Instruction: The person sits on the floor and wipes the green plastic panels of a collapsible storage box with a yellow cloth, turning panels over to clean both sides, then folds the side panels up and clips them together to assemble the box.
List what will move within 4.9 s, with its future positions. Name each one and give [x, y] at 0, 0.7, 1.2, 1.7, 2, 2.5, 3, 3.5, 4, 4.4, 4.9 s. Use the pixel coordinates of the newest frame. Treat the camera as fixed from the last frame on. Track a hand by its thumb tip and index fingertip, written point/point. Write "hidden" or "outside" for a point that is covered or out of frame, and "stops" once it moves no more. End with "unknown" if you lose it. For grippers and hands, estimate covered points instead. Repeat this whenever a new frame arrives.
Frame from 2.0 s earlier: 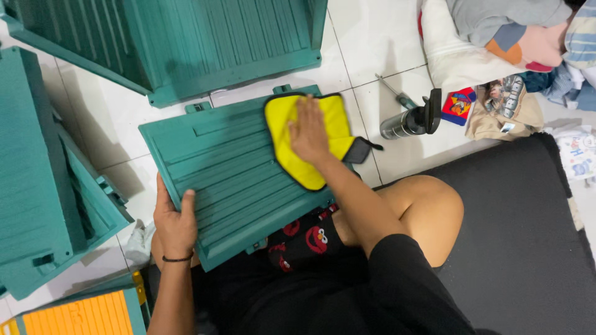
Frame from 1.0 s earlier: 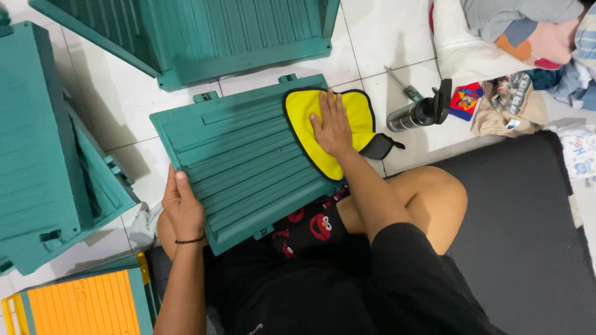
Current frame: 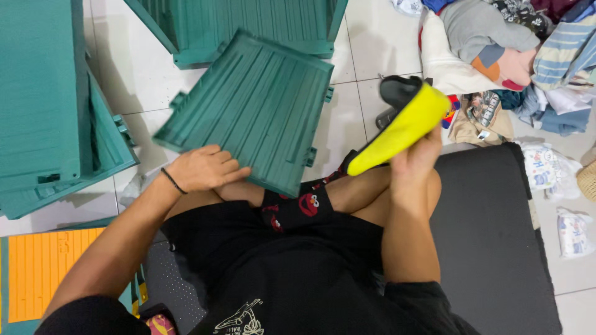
green ribbed plastic panel: [251, 112] [278, 95] [279, 94] [272, 89] [272, 89] [272, 89] [272, 89] [277, 95] [283, 96] [279, 98] [280, 108]
yellow and gray cloth: [400, 128] [327, 112] [306, 134] [296, 135] [301, 114] [331, 120] [306, 144] [355, 115] [314, 137] [330, 129] [347, 131]
left hand: [229, 175]/[247, 168] [223, 131]/[223, 133] [254, 178]/[242, 121] [292, 133]/[285, 123] [315, 133]/[315, 124] [300, 172]/[289, 146] [293, 149]/[288, 141] [244, 174]/[222, 119] [265, 182]/[237, 128] [261, 185]/[239, 131] [248, 190]/[238, 135]
right hand: [440, 111]/[426, 96] [331, 99]/[331, 100] [289, 138]/[293, 135] [318, 131]/[309, 125] [305, 140]/[299, 134] [355, 113]/[315, 107] [356, 130]/[382, 105] [362, 112]/[372, 99] [293, 142]/[291, 139] [312, 136]/[307, 133] [332, 138]/[329, 134]

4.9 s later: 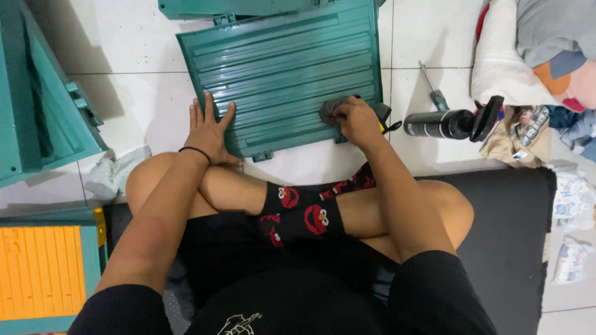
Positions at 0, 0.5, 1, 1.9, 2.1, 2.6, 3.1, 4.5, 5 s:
green ribbed plastic panel: [287, 78] [305, 99] [306, 101] [303, 102] [301, 97] [301, 69] stops
yellow and gray cloth: [359, 114] [353, 132] [364, 135] [377, 143] [386, 134] [361, 99] [290, 103] [392, 99] [299, 112]
left hand: [240, 166]/[232, 101] [246, 169]/[260, 111] [248, 171]/[262, 113] [244, 169]/[258, 111] [242, 164]/[258, 105] [253, 135]/[216, 76] [252, 148]/[216, 80] stops
right hand: [340, 119]/[337, 114] [338, 125]/[336, 118] [350, 136]/[343, 135] [374, 132]/[368, 129] [358, 127]/[355, 126] [329, 96]/[328, 94] [257, 102]/[251, 100] [368, 112]/[364, 113] [270, 126]/[267, 128]

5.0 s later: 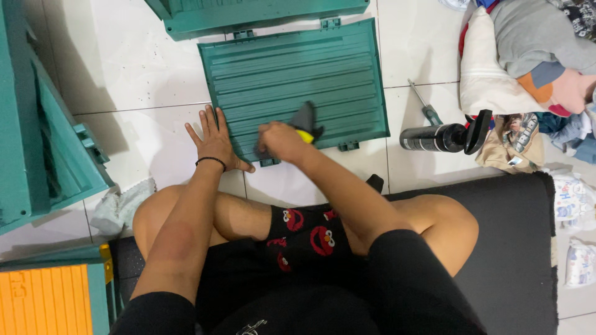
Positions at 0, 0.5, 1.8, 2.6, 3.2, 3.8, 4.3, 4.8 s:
green ribbed plastic panel: [296, 89] [295, 90] [305, 90] [315, 99] [313, 94] [308, 94] [301, 92] [299, 91]
yellow and gray cloth: [296, 132] [393, 112] [349, 124] [272, 132] [275, 133] [274, 124] [376, 126] [360, 127]
left hand: [252, 175]/[214, 108] [251, 175]/[214, 108] [237, 173]/[223, 103] [245, 177]/[228, 109] [245, 173]/[227, 109] [244, 173]/[223, 110] [242, 173]/[219, 108] [251, 158]/[229, 106]
right hand: [269, 148]/[266, 150] [377, 135]/[369, 132] [329, 143]/[318, 143] [247, 156]/[238, 153] [244, 144]/[236, 139] [243, 140]/[234, 127] [348, 113]/[361, 98] [335, 121]/[347, 100]

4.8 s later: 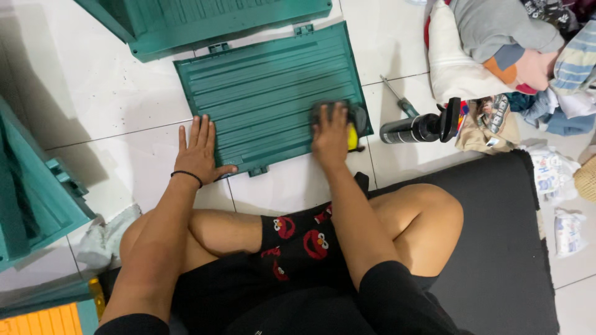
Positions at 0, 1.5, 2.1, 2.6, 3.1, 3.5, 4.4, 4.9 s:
yellow and gray cloth: [343, 127] [260, 130] [258, 119] [337, 76] [250, 106] [339, 79] [339, 62] [241, 78]
left hand: [238, 171]/[210, 121] [235, 176]/[206, 124] [238, 179]/[208, 129] [239, 180]/[207, 129] [238, 179]/[207, 130] [243, 180]/[210, 130] stops
right hand: [317, 124]/[326, 102] [236, 148]/[227, 128] [224, 130]/[223, 106] [318, 73]/[325, 51] [218, 123]/[214, 99] [319, 72]/[330, 50] [317, 58]/[320, 38] [206, 96]/[203, 75]

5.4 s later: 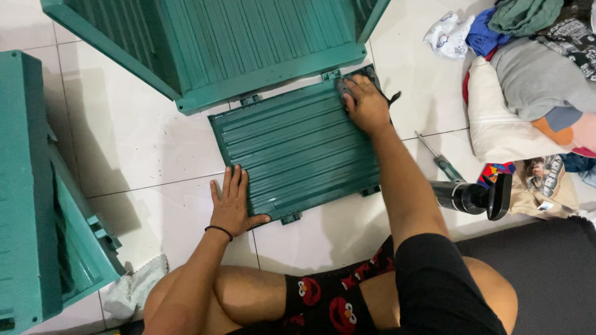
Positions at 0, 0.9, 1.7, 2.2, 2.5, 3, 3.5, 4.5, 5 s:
green ribbed plastic panel: [310, 143] [310, 142] [324, 152] [328, 153] [325, 152] [314, 151] [312, 180] [292, 173] [289, 172]
yellow and gray cloth: [361, 90] [259, 119] [275, 135] [268, 121] [272, 143] [275, 162] [268, 228] [360, 201] [337, 147]
left hand: [270, 222]/[241, 171] [269, 221]/[241, 172] [272, 221]/[248, 164] [275, 224]/[250, 167] [274, 223]/[247, 166] [240, 160]/[235, 139] [249, 165]/[242, 142] [263, 168]/[251, 141] [282, 182]/[259, 149]
right hand: [345, 94]/[348, 79] [229, 146]/[217, 124] [253, 161]/[243, 135] [236, 119]/[233, 111] [249, 156]/[241, 151] [243, 170]/[236, 161] [246, 241]/[238, 236] [355, 178]/[353, 171] [336, 126]/[334, 118]

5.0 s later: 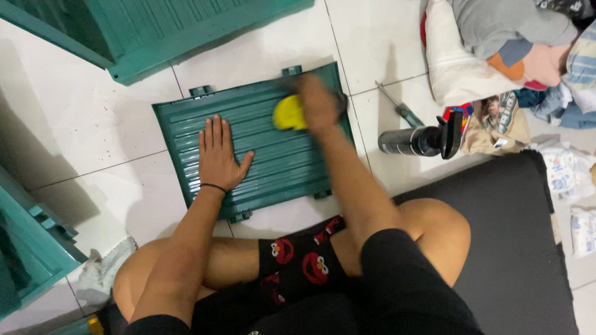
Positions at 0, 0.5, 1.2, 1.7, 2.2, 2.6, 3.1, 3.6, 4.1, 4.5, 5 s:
green ribbed plastic panel: [258, 141] [262, 135] [258, 133] [241, 114] [238, 112] [236, 116] [234, 77] [265, 52] [223, 42] [251, 62] [206, 84]
yellow and gray cloth: [300, 108] [260, 100] [336, 143] [372, 167] [379, 176] [379, 176] [379, 176] [379, 176] [379, 176] [379, 176] [374, 153]
left hand: [252, 152]/[223, 120] [253, 157]/[234, 124] [253, 133]/[231, 104] [194, 145]/[146, 123] [189, 161]/[164, 150] [169, 151]/[148, 152] [188, 168]/[198, 169] [253, 174]/[263, 172] [187, 167]/[156, 150] [180, 179]/[165, 174] [174, 159]/[167, 156]
right hand: [301, 88]/[298, 79] [224, 101]/[231, 80] [319, 129]/[323, 125] [349, 139]/[355, 120] [316, 134]/[331, 128] [307, 143]/[320, 130] [320, 134]/[316, 103] [290, 123]/[321, 82] [316, 111]/[317, 84] [311, 101]/[305, 98] [335, 153]/[344, 133]

